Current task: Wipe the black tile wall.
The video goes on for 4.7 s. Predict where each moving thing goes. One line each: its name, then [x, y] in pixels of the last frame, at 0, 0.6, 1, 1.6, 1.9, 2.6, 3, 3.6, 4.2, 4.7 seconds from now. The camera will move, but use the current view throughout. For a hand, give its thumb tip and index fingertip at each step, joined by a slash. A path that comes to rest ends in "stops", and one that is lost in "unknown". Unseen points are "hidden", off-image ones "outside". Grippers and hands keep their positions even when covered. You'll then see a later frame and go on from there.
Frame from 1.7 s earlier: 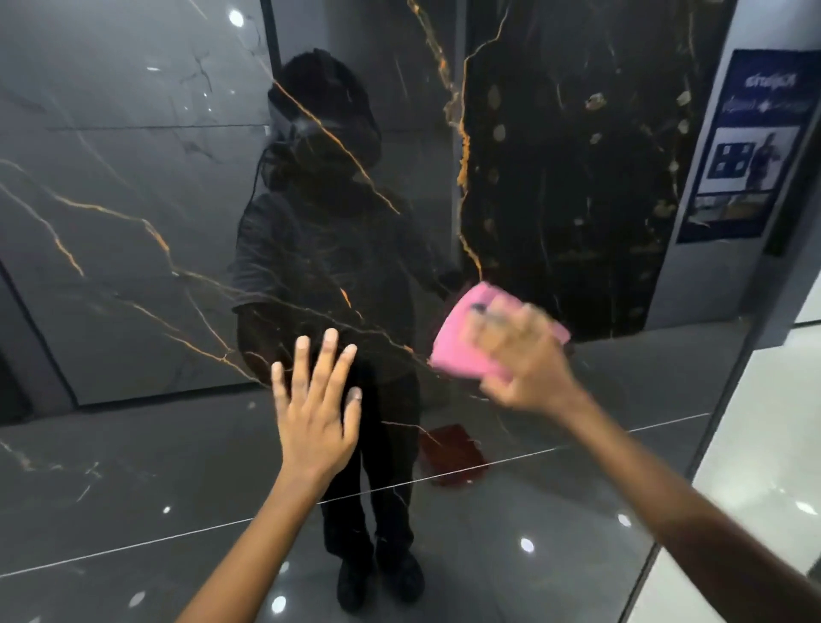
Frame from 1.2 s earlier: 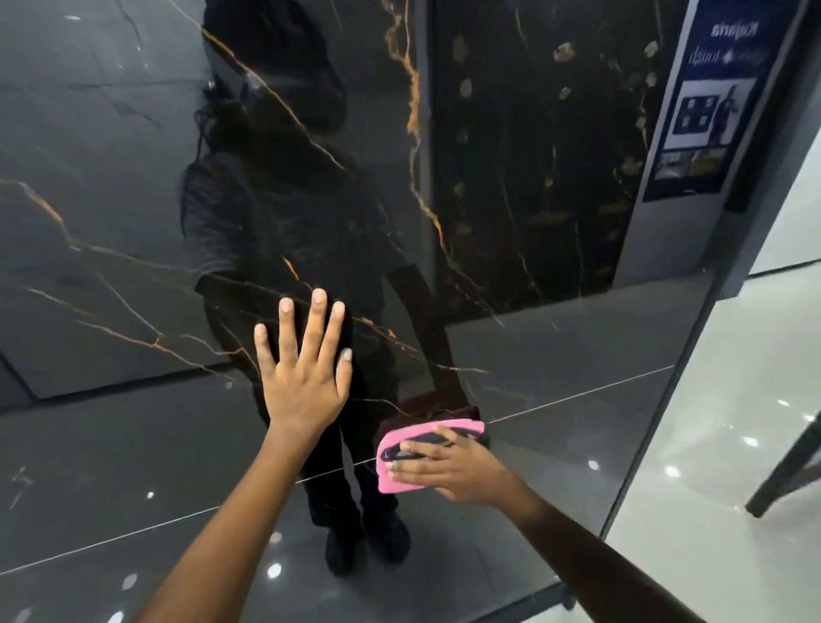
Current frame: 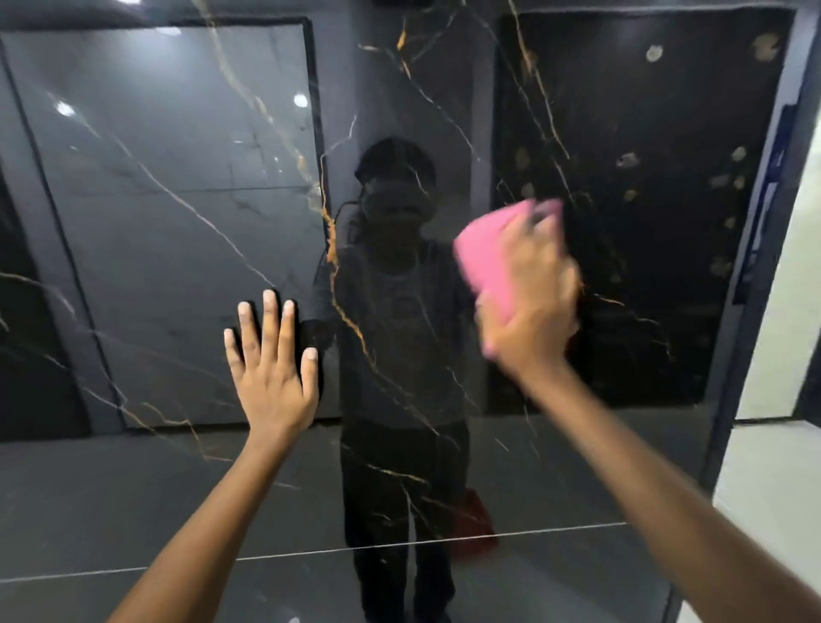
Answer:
pink cleaning cloth with black trim: [508, 267] [593, 57] [414, 215] [387, 115] outside outside outside outside outside [633, 90]
left hand: [304, 341]/[273, 296] [282, 263]/[248, 215] [281, 229]/[249, 180] [274, 84]/[232, 16] [324, 2]/outside outside outside [489, 39]/outside [489, 119]/[466, 57] [479, 170]/[460, 111]
right hand: [472, 318]/[499, 251] [548, 88]/outside [428, 231]/[401, 156] [408, 129]/[372, 42] outside [524, 32]/outside outside outside outside [620, 133]/[617, 43]

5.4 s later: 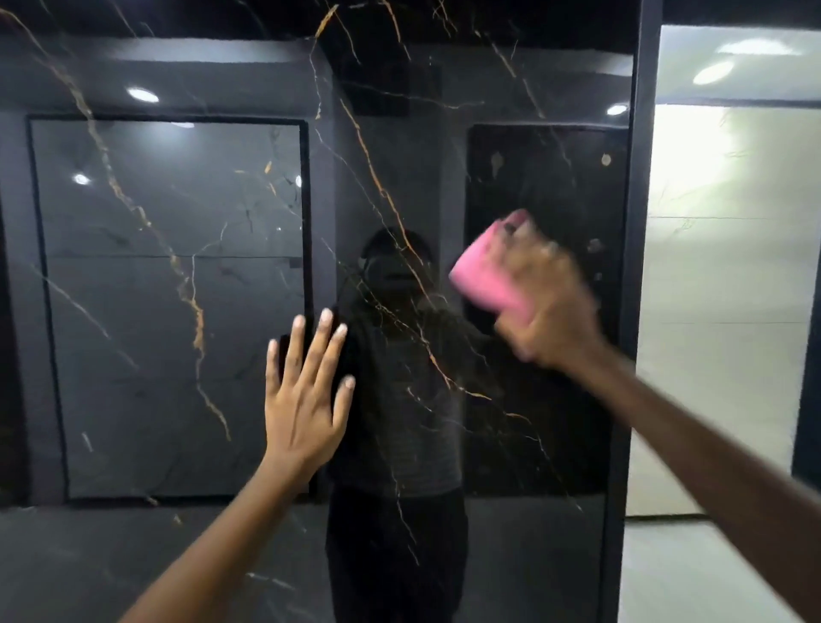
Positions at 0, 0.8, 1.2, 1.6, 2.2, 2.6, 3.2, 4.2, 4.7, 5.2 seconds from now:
pink cleaning cloth with black trim: [503, 272] [592, 290] [430, 569] [550, 497] [413, 571] [572, 468] outside hidden hidden outside
left hand: [345, 372]/[331, 324] [344, 457]/[330, 411] [339, 478]/[327, 430] [344, 535]/[334, 491] [342, 533]/[334, 487] [347, 583]/[337, 537] [345, 585]/[334, 538] unknown
right hand: [515, 297]/[514, 226] [565, 327]/[582, 267] [453, 573]/[406, 532] [520, 554]/[512, 492] [424, 609]/[390, 575] [559, 502]/[557, 461] outside unknown

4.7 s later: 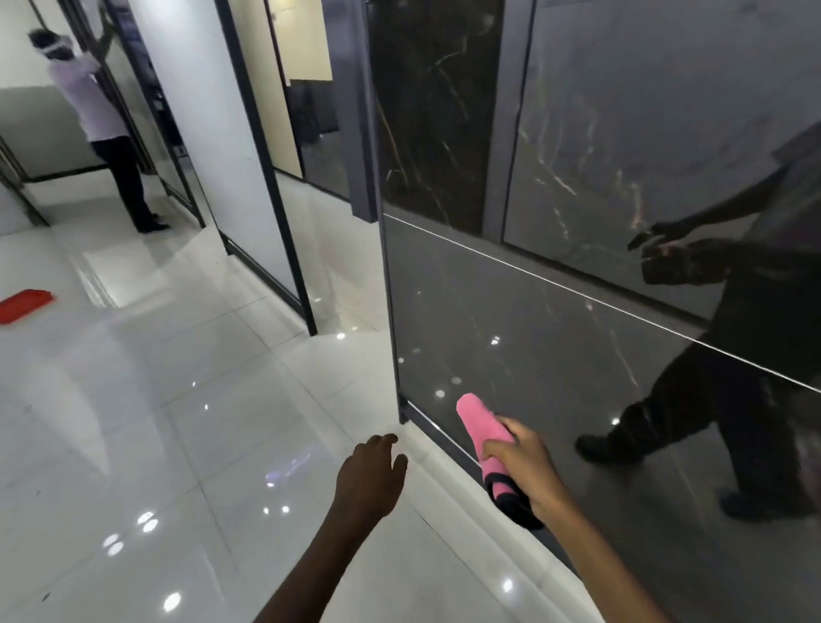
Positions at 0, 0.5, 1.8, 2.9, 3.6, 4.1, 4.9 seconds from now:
pink cleaning cloth with black trim: [495, 456] [389, 324] [393, 256] [418, 265] [406, 311] [452, 299] [431, 335]
left hand: [404, 441]/[397, 422] [332, 330]/[335, 324] [390, 191]/[397, 174] [401, 229]/[404, 214] [404, 257]/[405, 243] [405, 276]/[405, 261] [408, 300]/[408, 286]
right hand: [485, 448]/[477, 415] [383, 319]/[383, 303] [396, 269]/[382, 245] [416, 281]/[408, 260] [408, 318]/[397, 299] [447, 301]/[455, 288] [423, 340]/[425, 328]

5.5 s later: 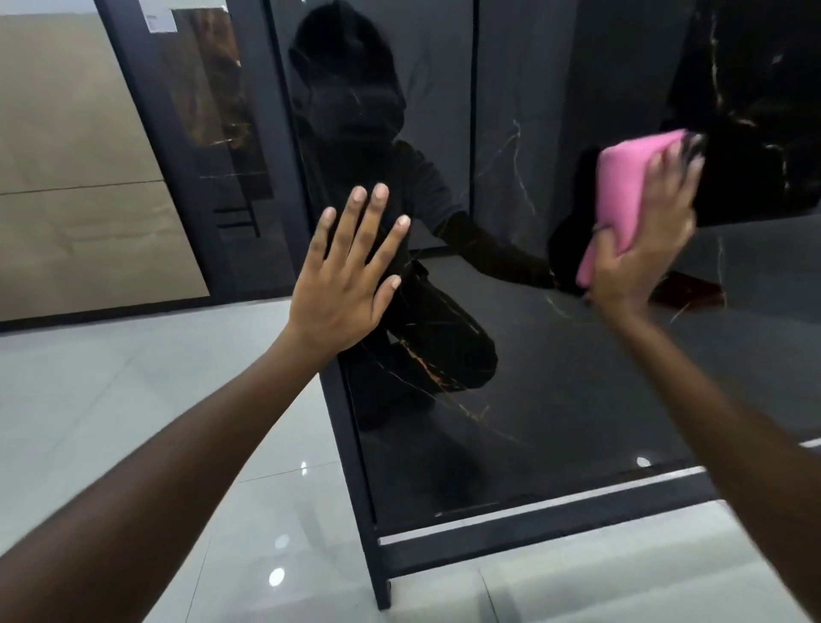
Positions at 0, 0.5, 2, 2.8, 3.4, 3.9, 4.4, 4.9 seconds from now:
pink cleaning cloth with black trim: [636, 199] [533, 291] [537, 402] [708, 157] [600, 146] [498, 201] outside outside
left hand: [397, 265]/[399, 207] [406, 323]/[408, 271] [424, 339]/[409, 294] [414, 252]/[394, 195] [402, 177]/[370, 105] [385, 67]/outside [400, 14]/outside outside
right hand: [574, 242]/[632, 183] [522, 322]/[528, 267] [538, 401]/[513, 371] [693, 166]/[760, 86] [606, 168]/[624, 80] [507, 233]/[465, 182] outside outside

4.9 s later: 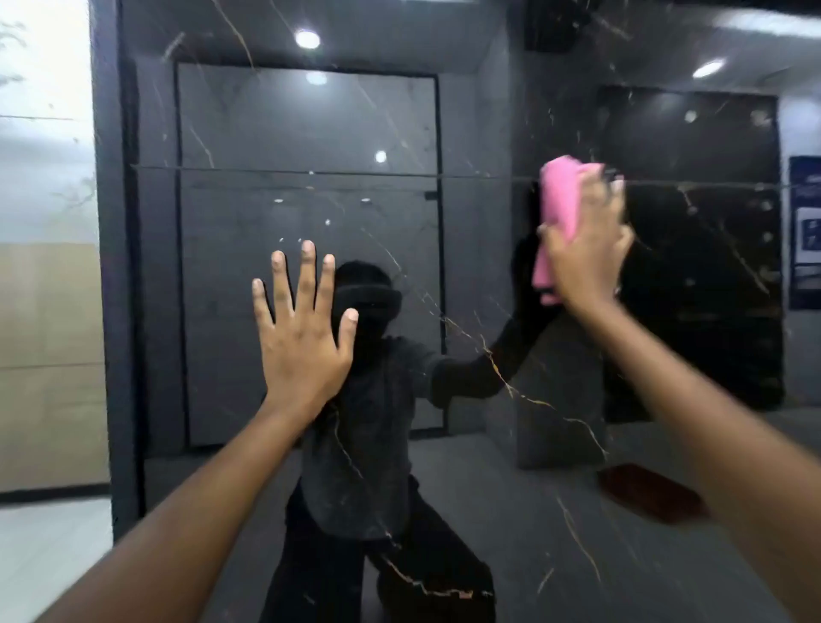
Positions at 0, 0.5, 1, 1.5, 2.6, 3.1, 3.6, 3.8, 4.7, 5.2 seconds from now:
pink cleaning cloth with black trim: [568, 225] [627, 233] [487, 390] [415, 606] [645, 451] [542, 608] outside [597, 602] [711, 441] [655, 384]
left hand: [349, 312]/[322, 256] [358, 317]/[333, 259] [357, 437]/[345, 388] [363, 497]/[349, 443] [399, 621]/[406, 576] outside outside outside [472, 519]/[465, 474] [477, 474]/[470, 422]
right hand: [547, 229]/[589, 175] [598, 252]/[631, 195] [489, 424]/[466, 372] [425, 614]/[384, 581] [623, 477]/[652, 420] outside/[535, 570] outside outside/[576, 581] [674, 461]/[713, 414] [646, 405]/[669, 343]

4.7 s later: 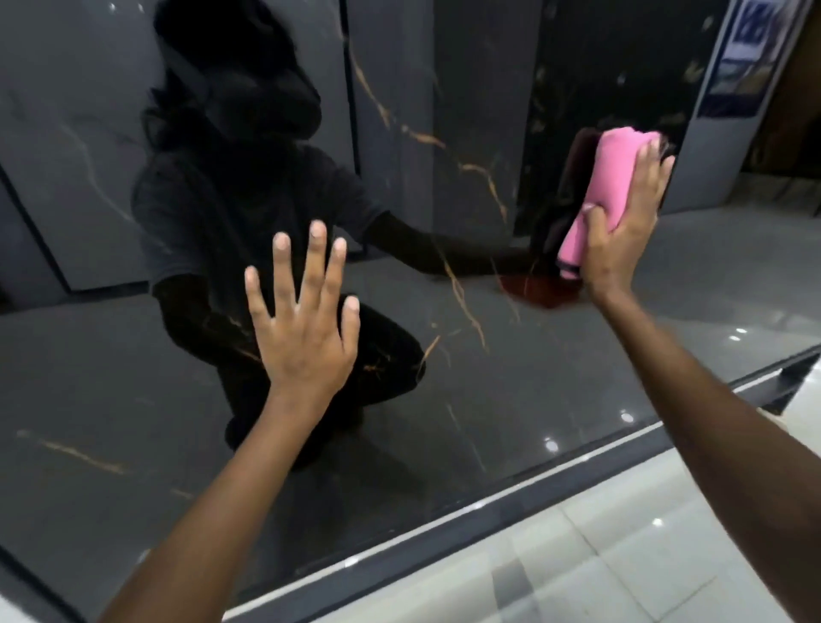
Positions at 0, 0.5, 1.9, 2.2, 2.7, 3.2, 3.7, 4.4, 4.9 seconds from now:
pink cleaning cloth with black trim: [614, 197] [572, 125] outside outside [551, 84] outside outside [704, 99] [568, 295]
left hand: [345, 300]/[328, 247] [343, 245]/[323, 170] outside outside outside [445, 122]/[444, 42] [460, 233]/[466, 170] [454, 315]/[457, 269] [459, 333]/[457, 286]
right hand: [572, 223]/[624, 166] [557, 155]/[601, 62] outside outside [536, 138]/[524, 33] [656, 12]/outside [743, 10]/outside [666, 144]/[706, 60] [559, 325]/[541, 283]

